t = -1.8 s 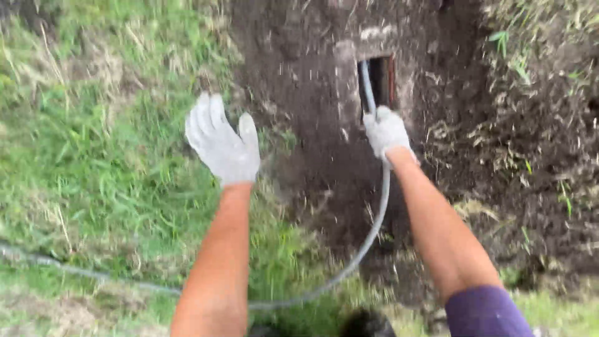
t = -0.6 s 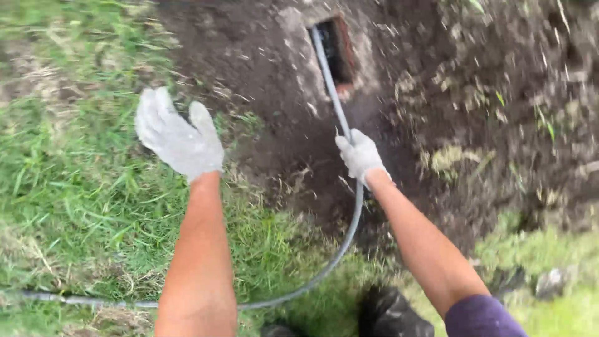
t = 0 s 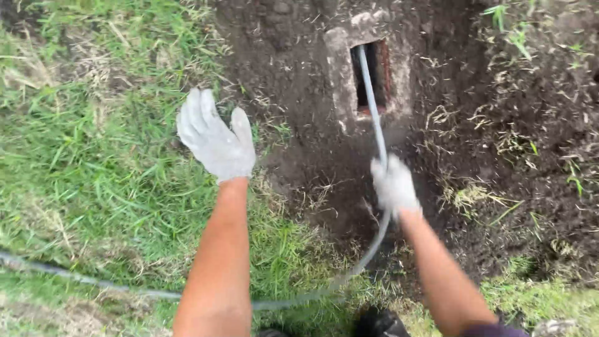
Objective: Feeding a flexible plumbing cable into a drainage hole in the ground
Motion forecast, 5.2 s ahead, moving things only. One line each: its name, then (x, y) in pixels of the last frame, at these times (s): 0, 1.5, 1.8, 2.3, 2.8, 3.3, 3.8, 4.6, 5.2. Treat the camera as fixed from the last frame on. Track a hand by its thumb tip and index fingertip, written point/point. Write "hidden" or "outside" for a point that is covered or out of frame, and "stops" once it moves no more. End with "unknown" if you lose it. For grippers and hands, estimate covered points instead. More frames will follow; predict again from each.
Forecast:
gray flexible plumbing cable: (339, 281) (395, 331) (350, 266) (341, 306) (352, 280) outside (342, 269) (336, 296) (340, 329)
right hand: (367, 166)/(375, 176) (387, 261)/(390, 269) (367, 146)/(368, 150) (400, 204)/(388, 212) (392, 154)/(386, 168) (410, 255)/(398, 270) (380, 134)/(371, 147) (384, 180)/(377, 198) (400, 236)/(386, 247)

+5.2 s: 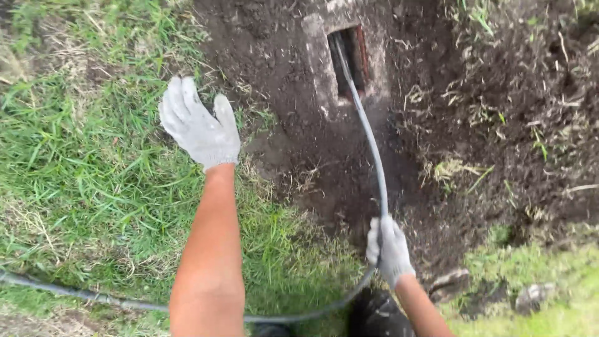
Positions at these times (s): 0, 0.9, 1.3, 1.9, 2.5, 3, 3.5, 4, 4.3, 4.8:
gray flexible plumbing cable: (331, 308) (332, 304) (347, 290) (338, 310) (306, 222) (385, 200) (305, 228) (393, 234) (316, 230) (369, 212)
left hand: (215, 94)/(186, 80) (220, 95)/(188, 80) (217, 92)/(186, 76) (224, 96)/(189, 78) (225, 96)/(191, 77) (225, 94)/(191, 77) (224, 104)/(191, 86) (234, 127)/(198, 106) (235, 126)/(204, 116) (237, 125)/(205, 117)
right hand: (385, 215)/(372, 227) (381, 209)/(369, 231) (370, 208)/(361, 225) (385, 234)/(371, 248) (352, 102)/(341, 117) (373, 244)/(369, 257) (362, 126)/(349, 139) (380, 262)/(366, 265) (355, 143)/(343, 156) (368, 230)/(353, 237)

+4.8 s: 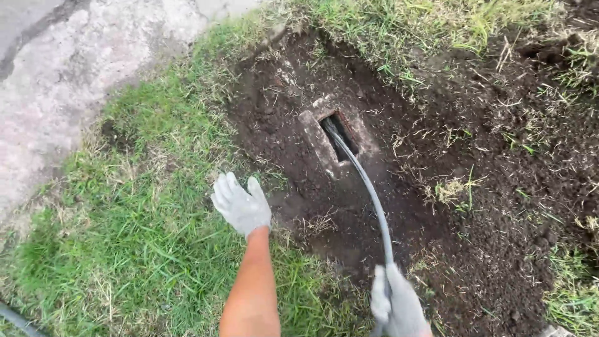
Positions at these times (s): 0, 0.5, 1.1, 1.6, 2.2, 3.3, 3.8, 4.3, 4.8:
gray flexible plumbing cable: (387, 243) (346, 301) (400, 276) (306, 264) (389, 259) (319, 314) (334, 306) (312, 258) (363, 320)
left hand: (252, 180)/(230, 175) (255, 179)/(232, 175) (252, 180)/(229, 176) (253, 178)/(229, 174) (253, 180)/(228, 175) (253, 177)/(228, 173) (251, 169)/(228, 166) (255, 175)/(229, 168) (253, 169)/(228, 162)
right hand: (392, 263)/(379, 274) (376, 211)/(366, 227) (405, 311)/(387, 312) (345, 153)/(337, 164) (391, 288)/(376, 308) (370, 210)/(359, 222) (375, 228)/(360, 238) (352, 151)/(343, 162) (393, 257)/(376, 261)

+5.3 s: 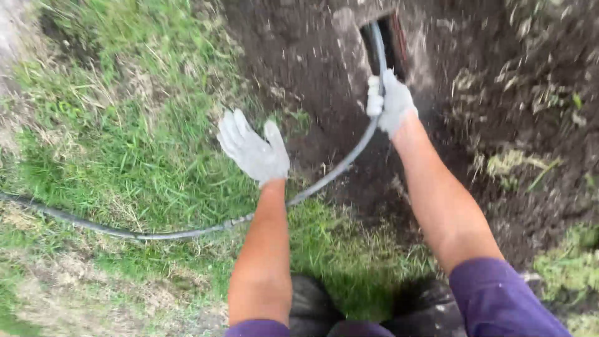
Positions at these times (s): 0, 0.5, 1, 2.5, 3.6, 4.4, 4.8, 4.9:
gray flexible plumbing cable: (320, 183) (325, 289) (314, 201) (343, 287) (338, 294) (332, 280) (309, 227) (304, 200)
left hand: (271, 121)/(236, 111) (249, 110)/(213, 101) (213, 62)/(179, 58) (220, 60)/(183, 57) (213, 58)/(178, 56) (219, 62)/(181, 58) stops
right hand: (386, 70)/(376, 82) (410, 219)/(388, 222) (375, 84)/(368, 103) (398, 229)/(377, 233) (397, 228)/(377, 235) (408, 201)/(388, 217) (384, 126)/(368, 142) (375, 79)/(361, 96)

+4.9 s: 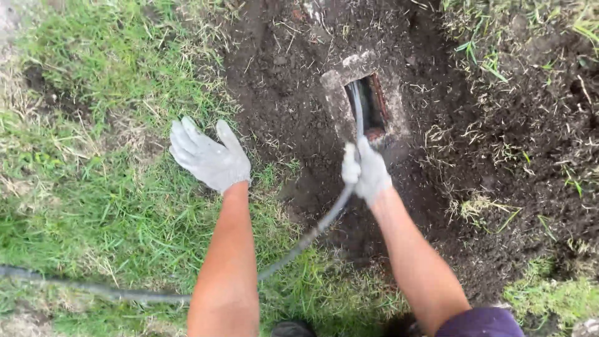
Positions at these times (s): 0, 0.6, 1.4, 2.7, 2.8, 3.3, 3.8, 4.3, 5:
gray flexible plumbing cable: (301, 247) (316, 317) (312, 265) (298, 293) (300, 294) (306, 306) (299, 302) (305, 306) (305, 306)
left hand: (221, 122)/(183, 120) (216, 118)/(181, 115) (225, 124)/(191, 120) outside outside outside outside/(266, 330) (292, 307)/(279, 291) (265, 170)/(240, 163)
right hand: (364, 134)/(352, 149) (383, 228)/(364, 241) (373, 174)/(359, 186) (322, 309)/(338, 303) (321, 315)/(338, 306) (324, 336)/(346, 327) (314, 332)/(326, 318) outside/(424, 325) (407, 321)/(407, 308)

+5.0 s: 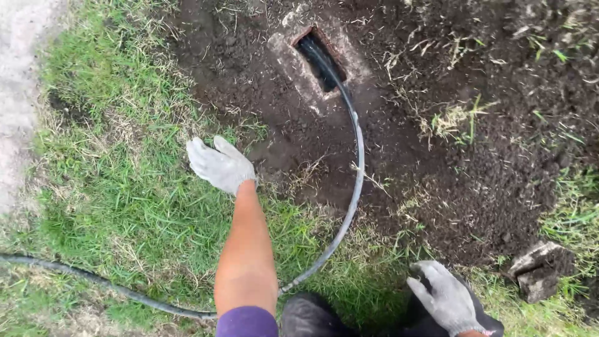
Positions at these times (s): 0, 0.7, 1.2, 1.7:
right hand: (409, 280)/(412, 269) (401, 266)/(409, 269) (420, 301)/(431, 284) (422, 289)/(429, 278)

